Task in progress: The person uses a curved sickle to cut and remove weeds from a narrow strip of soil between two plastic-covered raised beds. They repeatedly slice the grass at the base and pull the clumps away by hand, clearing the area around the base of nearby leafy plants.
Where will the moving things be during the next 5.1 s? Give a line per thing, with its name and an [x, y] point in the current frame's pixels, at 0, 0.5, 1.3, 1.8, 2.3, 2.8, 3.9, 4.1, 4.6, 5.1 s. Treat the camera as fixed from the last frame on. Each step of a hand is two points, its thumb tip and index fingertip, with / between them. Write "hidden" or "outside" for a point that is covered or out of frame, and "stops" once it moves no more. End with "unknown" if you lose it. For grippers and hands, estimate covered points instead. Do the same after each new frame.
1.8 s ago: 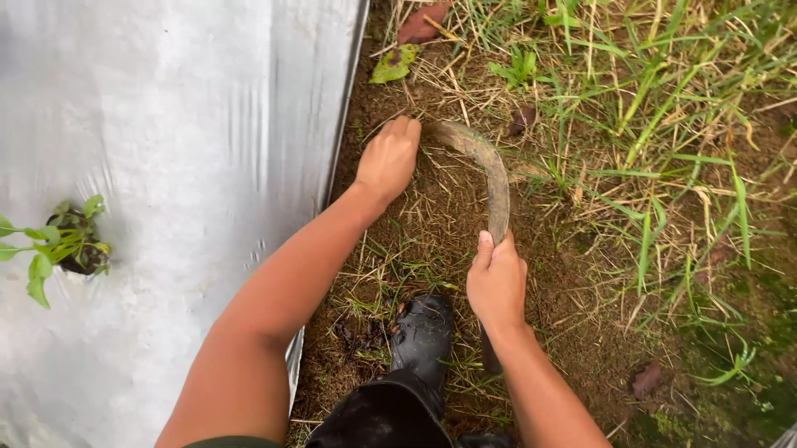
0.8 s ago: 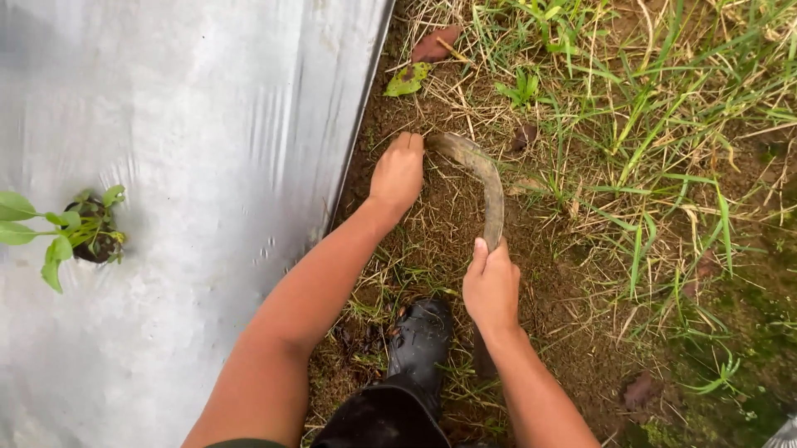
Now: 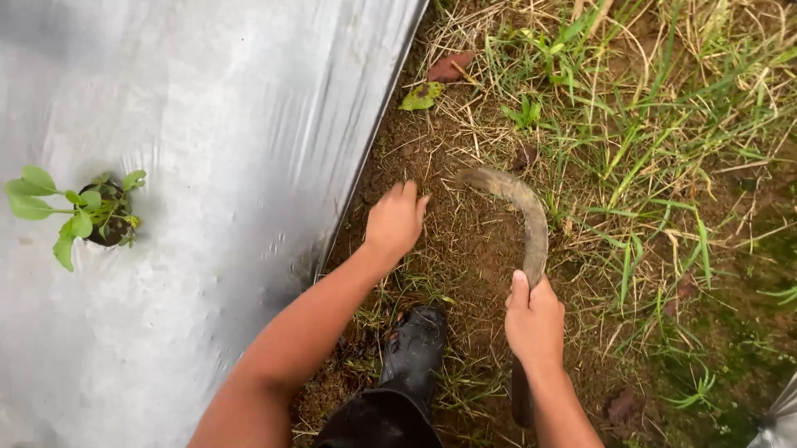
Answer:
curved sickle with dark handle: [536, 253] [531, 256] [527, 263] [523, 259] [521, 261] [548, 302] [698, 367] [716, 379] [712, 377] [694, 383]
left hand: [427, 198]/[414, 197] [421, 259]/[415, 273] [435, 227]/[415, 232] [415, 228]/[427, 227] [385, 177]/[385, 173] [437, 266]/[443, 263] [552, 256]/[547, 241] [531, 248]/[515, 237] [559, 276]/[576, 262] [516, 255]/[514, 238]
right hand: [519, 273]/[512, 297] [516, 277]/[508, 300] [512, 284]/[505, 303] [507, 281]/[502, 297] [500, 283]/[499, 300] [528, 333]/[530, 346] [684, 392]/[660, 389] [698, 400]/[668, 396] [695, 399]/[666, 396] [683, 420]/[656, 416]

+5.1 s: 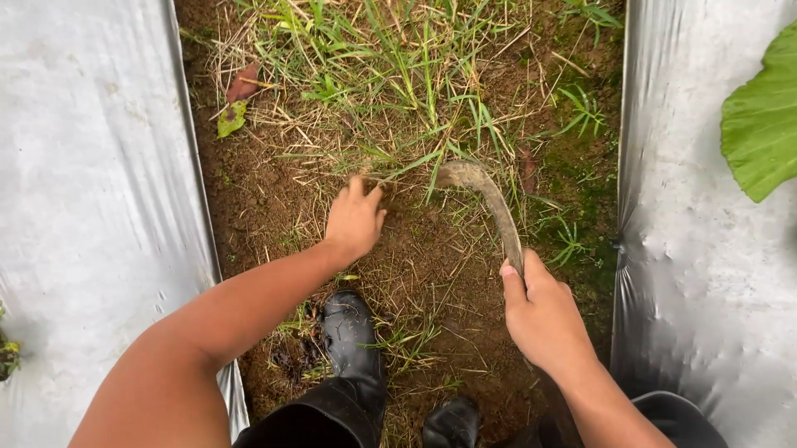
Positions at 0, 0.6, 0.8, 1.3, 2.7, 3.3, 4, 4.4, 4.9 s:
curved sickle with dark handle: [511, 241] [501, 246] [516, 241] [520, 239] [525, 233] [527, 226] [558, 217] [549, 218] [531, 219]
left hand: [381, 212]/[377, 199] [390, 218]/[394, 216] [364, 192]/[364, 191] [369, 217]/[386, 208] [422, 196]/[421, 193] [450, 169]/[425, 154] [425, 167]/[417, 169] [371, 211]/[373, 207] [341, 210]/[346, 202]
right hand: [509, 277]/[502, 285] [504, 274]/[497, 281] [511, 267]/[505, 277] [505, 267]/[506, 281] [499, 268]/[507, 271] [506, 261]/[513, 267] [531, 246]/[535, 255] [521, 249]/[527, 255] [506, 256]/[514, 261]

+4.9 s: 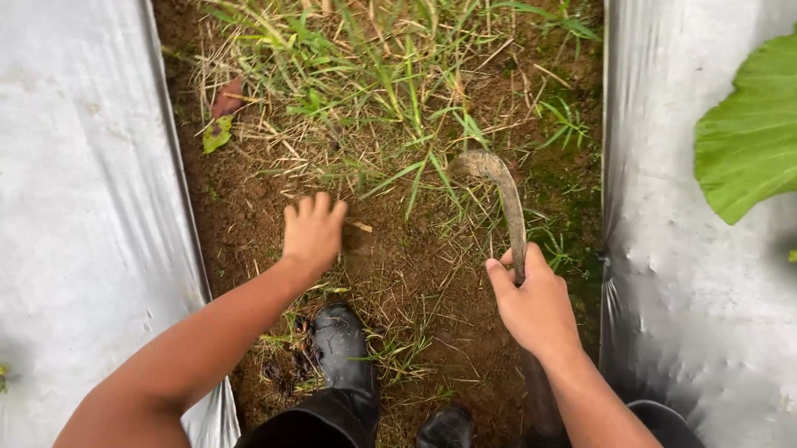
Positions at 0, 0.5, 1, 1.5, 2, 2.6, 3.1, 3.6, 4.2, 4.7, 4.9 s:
curved sickle with dark handle: [516, 231] [494, 231] [478, 230] [456, 228] [444, 224] [444, 221] [495, 219] [460, 220] [452, 218] [461, 222] [470, 217]
left hand: [329, 221]/[334, 212] [395, 202]/[396, 184] [393, 191]/[388, 191] [391, 186]/[388, 185] [389, 187]/[389, 183] [390, 188]/[389, 184] [379, 190]/[386, 196] [390, 195]/[387, 194] [388, 194]/[389, 194] [385, 197]/[384, 199] [382, 196]/[379, 205]
right hand: [491, 269]/[500, 272] [488, 255]/[477, 270] [472, 257]/[471, 257] [454, 257]/[456, 251] [442, 252]/[454, 242] [446, 255]/[456, 237] [484, 255]/[483, 256] [462, 248]/[453, 255] [454, 252]/[460, 237] [461, 250]/[467, 242] [470, 248]/[477, 234]

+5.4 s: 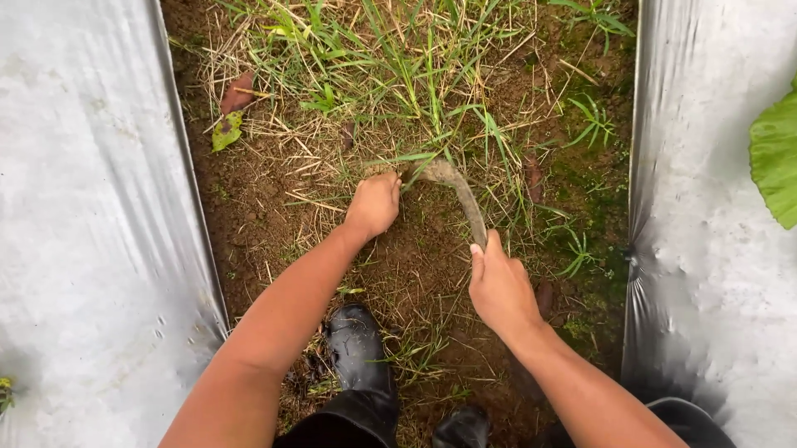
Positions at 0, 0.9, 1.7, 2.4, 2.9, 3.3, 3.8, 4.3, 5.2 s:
curved sickle with dark handle: [477, 225] [503, 243] [511, 233] [480, 233] [499, 241] [520, 237] [491, 248] [482, 243] [473, 237]
left hand: [398, 184]/[393, 202] [346, 234]/[340, 247] [422, 202]/[415, 205] [414, 202]/[412, 208] [408, 210]/[415, 220] [377, 228]/[382, 241] [319, 283]/[297, 270] [401, 187]/[377, 185] [345, 208]/[339, 230]
right hand: [475, 253]/[481, 245] [510, 273]/[516, 259] [510, 258]/[511, 253] [483, 259]/[488, 248] [500, 275]/[506, 265] [517, 270]/[518, 262] [489, 278]/[494, 281] [484, 278]/[474, 270] [475, 272]/[466, 262]

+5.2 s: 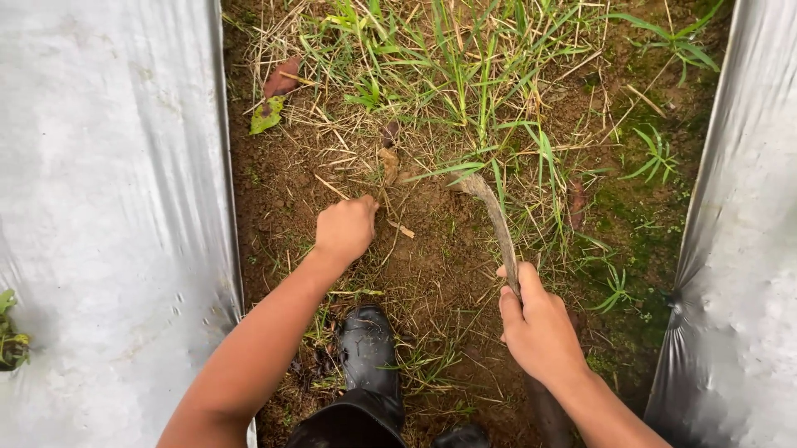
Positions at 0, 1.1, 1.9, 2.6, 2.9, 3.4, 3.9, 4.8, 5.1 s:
curved sickle with dark handle: [508, 254] [525, 235] [479, 232] [461, 228] [483, 232] [491, 220] [477, 224] [495, 240] [496, 241]
left hand: [374, 204]/[366, 225] [342, 217]/[330, 194] [379, 187]/[374, 188] [377, 185]/[373, 192] [374, 184]/[372, 193] [394, 182]/[375, 188] [383, 180]/[378, 189] [348, 173]/[350, 181] [388, 182]/[380, 185]
right hand: [506, 291]/[497, 278] [516, 272]/[506, 259] [478, 261]/[467, 255] [462, 256]/[462, 252] [480, 267]/[478, 261] [486, 253]/[486, 252] [475, 257]/[474, 257] [488, 273]/[498, 287] [488, 274]/[502, 287]

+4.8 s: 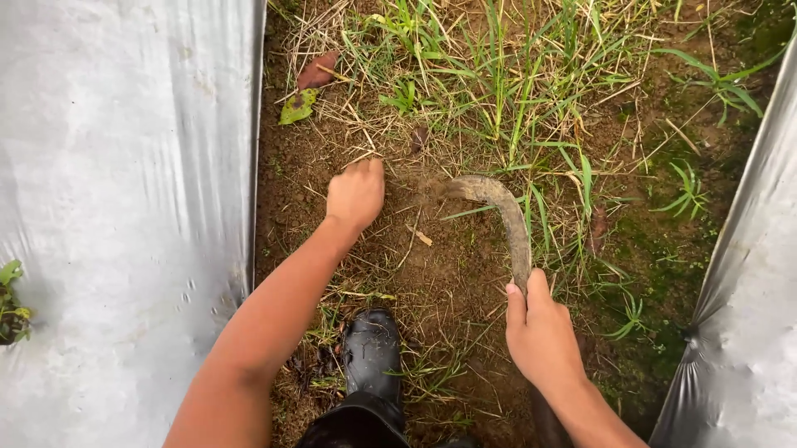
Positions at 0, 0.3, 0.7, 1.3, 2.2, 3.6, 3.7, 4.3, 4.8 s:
curved sickle with dark handle: [521, 258] [521, 259] [521, 258] [522, 255] [564, 278] [544, 287] [547, 285] stops
left hand: [372, 173]/[372, 181] [411, 186]/[401, 188] [357, 185]/[354, 194] [369, 196]/[363, 197] [391, 162]/[401, 172] [372, 173]/[370, 171] [374, 216]/[373, 210] [407, 207]/[375, 213] [408, 206]/[375, 225]
right hand: [511, 290]/[520, 305] [511, 290]/[523, 305] [513, 289]/[521, 302] [513, 287]/[524, 303] [551, 313]/[551, 328] [526, 322]/[531, 328] [527, 320]/[535, 328] [528, 318]/[535, 319] [526, 315]/[535, 316]

